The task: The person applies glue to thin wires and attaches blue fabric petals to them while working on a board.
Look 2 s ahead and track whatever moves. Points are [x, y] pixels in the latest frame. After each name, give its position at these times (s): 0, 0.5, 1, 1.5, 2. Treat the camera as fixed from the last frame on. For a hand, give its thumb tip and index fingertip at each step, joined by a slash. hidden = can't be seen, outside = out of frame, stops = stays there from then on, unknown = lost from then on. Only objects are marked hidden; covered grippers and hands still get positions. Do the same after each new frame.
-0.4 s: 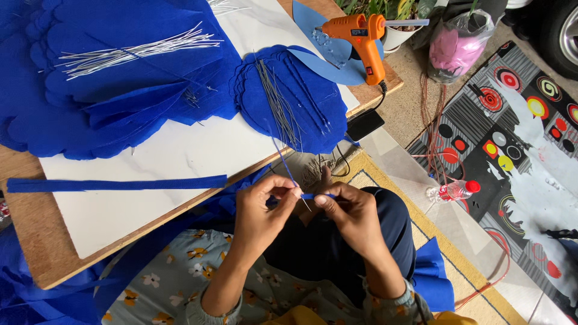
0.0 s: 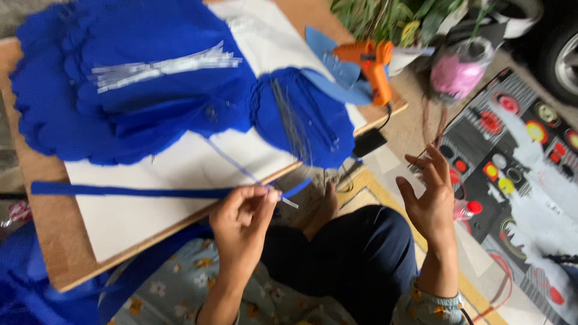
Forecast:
orange hot glue gun: [370, 63] [366, 63] [379, 54] [407, 37] [363, 182]
thin wire wrapped in blue fabric strip: [257, 181] [198, 190] [198, 187] [192, 188] [195, 183]
left hand: [273, 196]/[267, 196] [227, 200]/[220, 202] [228, 199]/[221, 198] [221, 197]/[214, 197] [222, 189]/[216, 189]
right hand: [401, 180]/[408, 160] [354, 79]/[374, 87] [367, 68]/[368, 75] [392, 50]/[387, 51] [360, 195]/[354, 181]

